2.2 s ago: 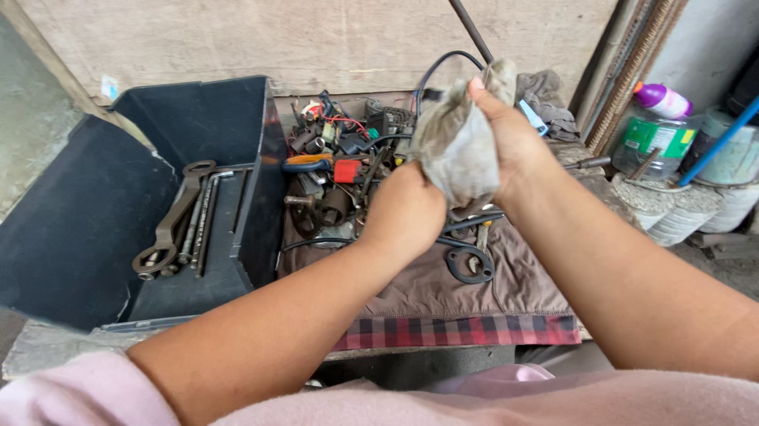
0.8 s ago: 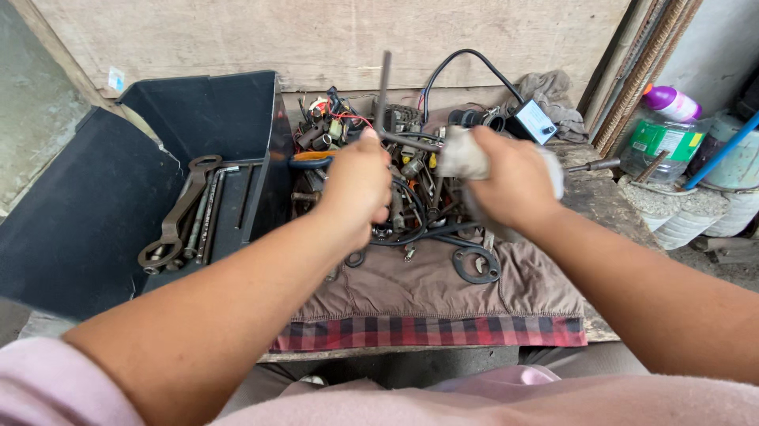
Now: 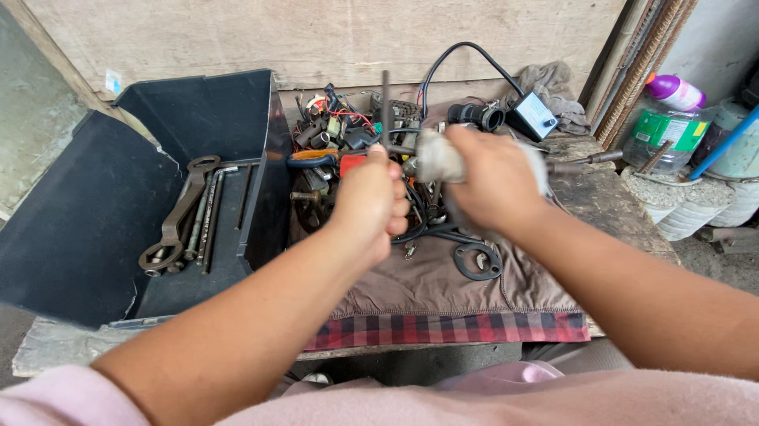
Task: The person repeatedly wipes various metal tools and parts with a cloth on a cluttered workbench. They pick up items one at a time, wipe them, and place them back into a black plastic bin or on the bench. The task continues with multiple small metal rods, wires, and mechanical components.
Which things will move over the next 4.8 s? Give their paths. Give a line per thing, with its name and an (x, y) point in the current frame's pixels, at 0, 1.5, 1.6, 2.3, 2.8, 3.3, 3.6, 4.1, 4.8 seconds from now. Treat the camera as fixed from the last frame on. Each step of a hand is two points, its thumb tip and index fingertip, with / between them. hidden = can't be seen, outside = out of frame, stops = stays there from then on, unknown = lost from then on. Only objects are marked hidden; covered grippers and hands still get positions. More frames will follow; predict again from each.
dirty grey-white cloth: (445, 161) (558, 140) (549, 152) (551, 200) (551, 145) (508, 181) (435, 186) (443, 170) (494, 143)
metal T-handle socket wrench: (433, 155) (416, 146) (421, 145) (434, 165) (441, 177) (436, 175) (414, 186) (425, 185) (443, 172)
left hand: (379, 147)/(392, 174) (322, 141)/(301, 173) (328, 127)/(316, 166) (346, 126)/(336, 158) (376, 185)/(365, 221) (382, 178)/(378, 212) (409, 201)/(415, 208) (401, 193)/(407, 224) (412, 177)/(411, 207)
right hand: (456, 175)/(449, 147) (540, 116)/(548, 94) (533, 123)/(534, 115) (526, 159)/(532, 160) (568, 99)/(572, 96) (526, 126)/(504, 136) (440, 137)/(426, 150) (472, 115)/(453, 124) (484, 104)/(461, 117)

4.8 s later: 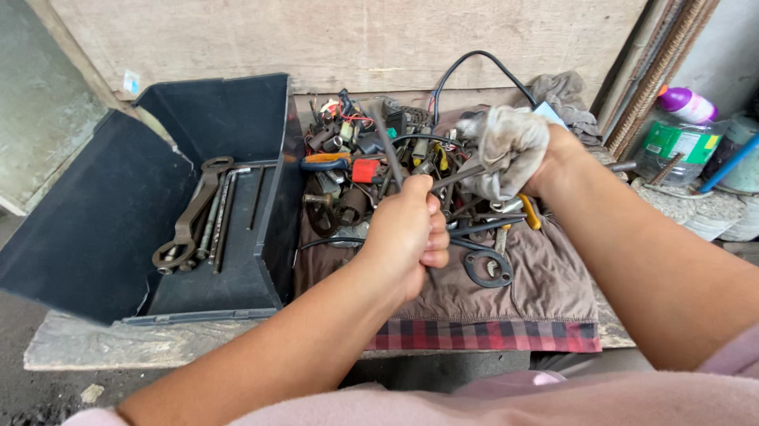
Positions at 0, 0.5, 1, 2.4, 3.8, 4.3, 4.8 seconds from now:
dirty grey-white cloth: (508, 150) (543, 156) (534, 156) (430, 222) (586, 130) (560, 251) (637, 247)
metal T-handle socket wrench: (457, 178) (440, 152) (445, 159) (410, 162) (447, 248) (471, 242) (548, 245)
left hand: (427, 182)/(425, 211) (385, 161)/(374, 194) (375, 156)/(369, 193) (374, 16)/(384, 55) (407, 270)/(405, 274) (438, 253)/(423, 270) (517, 254)/(492, 279)
right hand: (498, 112)/(475, 124) (574, 117)/(544, 123) (523, 117)/(536, 127) (396, 214)/(396, 198) (583, 88)/(587, 70) (530, 207)/(538, 206) (611, 205)/(622, 208)

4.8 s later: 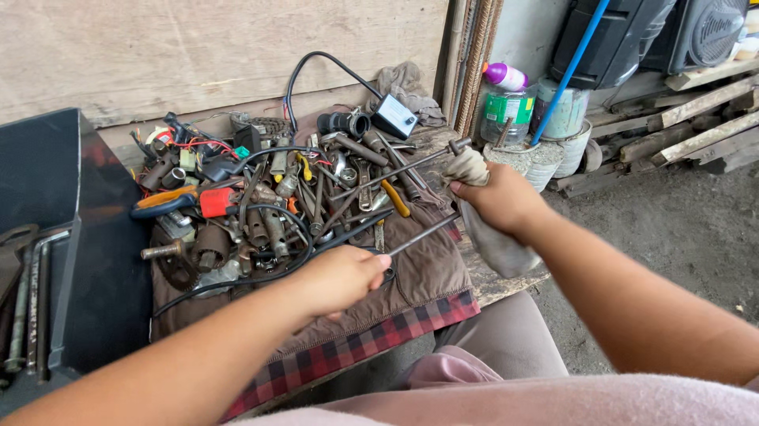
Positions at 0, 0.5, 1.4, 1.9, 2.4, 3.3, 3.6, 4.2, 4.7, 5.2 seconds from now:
dirty grey-white cloth: (484, 219) (497, 187) (432, 187) (409, 167) (347, 175) (450, 213) (475, 227) (403, 169) (449, 116) (390, 243)
metal T-handle socket wrench: (409, 243) (442, 214) (350, 216) (98, 151) outside outside stops
long metal T-handle socket wrench: (395, 172) (395, 172) (395, 172) (395, 172) (395, 172) (395, 172) (395, 172) (402, 144) (406, 98) (163, 170)
left hand: (388, 256)/(374, 287) (428, 227)/(414, 257) (333, 233)/(314, 263) (152, 182)/(170, 224) outside (251, 145)/(253, 147) (330, 194)/(327, 199) (283, 219)/(287, 222) (326, 174)/(325, 174) (78, 91)/(133, 103)
right hand: (455, 188)/(466, 187) (478, 153)/(492, 145) (400, 153)/(401, 153) (411, 119)/(400, 122) (332, 121)/(320, 124) (440, 171)/(444, 174) (469, 183)/(467, 189) (417, 123)/(402, 130) (490, 98)/(450, 86) (349, 195)/(332, 205)

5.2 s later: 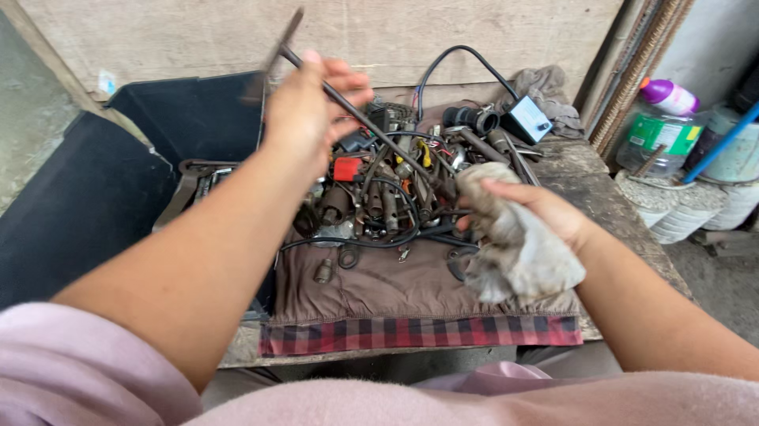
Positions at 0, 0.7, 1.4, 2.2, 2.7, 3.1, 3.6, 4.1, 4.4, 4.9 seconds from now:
dirty grey-white cloth: (516, 243) (542, 106) (463, 158) (518, 203) (579, 171) (503, 185) (471, 179) (519, 162) (543, 157) (607, 174)
long metal T-handle socket wrench: (374, 128) (396, 217) (416, 210) (449, 215) (408, 246) (440, 181) (434, 186) (424, 186) (433, 183) (400, 187)
left hand: (311, 60)/(340, 75) (441, 123)/(447, 148) (457, 156)/(452, 169) (488, 183)/(480, 195) (476, 157)/(477, 181) (469, 190)/(466, 216) (449, 188)/(443, 201) (426, 186)/(410, 195) (431, 185)/(414, 195) (396, 193)/(388, 206)
right hand: (488, 187)/(466, 193) (581, 32)/(578, 42) (470, 135)/(489, 134) (514, 138)/(501, 162) (603, 121)/(590, 139) (464, 148)/(453, 153) (433, 149)/(430, 141) (505, 139)/(535, 115) (514, 114)/(519, 124) (613, 113)/(600, 126)

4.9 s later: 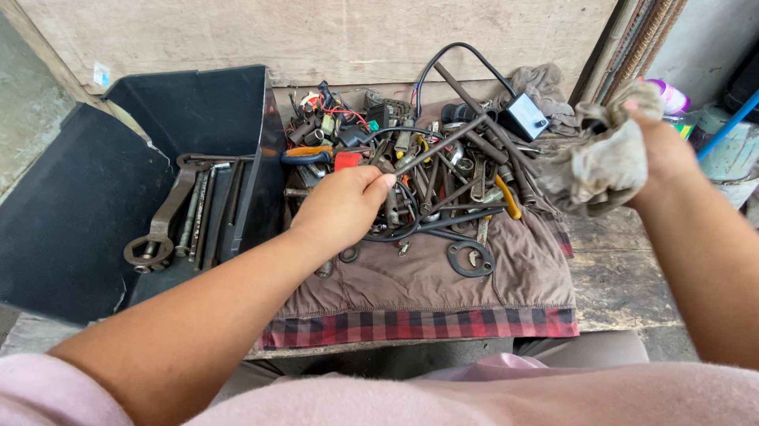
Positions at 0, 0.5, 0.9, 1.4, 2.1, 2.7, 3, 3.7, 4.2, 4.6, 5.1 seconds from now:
dirty grey-white cloth: (599, 160) (517, 160) (607, 161) (481, 125) (467, 150) (443, 196) (456, 190) (469, 203) (510, 175) (638, 176) (656, 192)
long metal T-handle socket wrench: (397, 173) (402, 189) (410, 158) (450, 179) (469, 167) (429, 157) (443, 155) (468, 173) (520, 146) (604, 154) (632, 162)
left hand: (392, 180)/(384, 194) (398, 192)/(382, 205) (401, 173)/(400, 203) (446, 173)/(458, 193) (463, 186)/(442, 197) (411, 148)/(408, 182) (426, 141)/(426, 171) (447, 171)/(450, 201) (499, 115)/(480, 178) (544, 97)/(527, 169) (558, 93)/(523, 156)
right hand: (605, 99)/(592, 113) (493, 113)/(493, 126) (607, 73)/(572, 85) (508, 35)/(479, 60) (454, 117)/(458, 108) (426, 171)/(437, 149) (453, 173)/(459, 148) (465, 193)/(468, 161) (519, 185)/(520, 148) (622, 189)/(636, 160) (645, 203)/(658, 169)

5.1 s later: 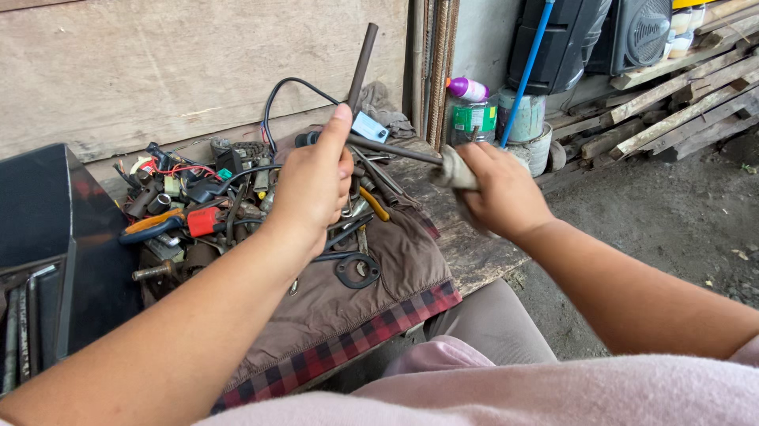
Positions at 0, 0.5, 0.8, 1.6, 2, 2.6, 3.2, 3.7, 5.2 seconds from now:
dirty grey-white cloth: (458, 175) (407, 196) (456, 189) (469, 197) (479, 149) (402, 147) (386, 154) (394, 226) (337, 271)
long metal T-handle socket wrench: (427, 159) (405, 180) (420, 169) (407, 162) (369, 131) (282, 146) (271, 163) (257, 172) outside
left hand: (344, 119)/(339, 180) (367, 145)/(362, 201) (338, 129)/(337, 188) (319, 123)/(311, 182) (251, 102)/(253, 171) (135, 132)/(156, 203) (133, 162)/(149, 229) (128, 119)/(133, 193) outside/(17, 376)
right hand: (454, 186)/(452, 157) (418, 203)/(410, 174) (449, 197)/(448, 171) (453, 193)/(447, 166) (493, 106)/(468, 103) (422, 96)/(391, 105) (370, 109)/(374, 110) (346, 191)/(362, 212) (296, 235)/(309, 250)

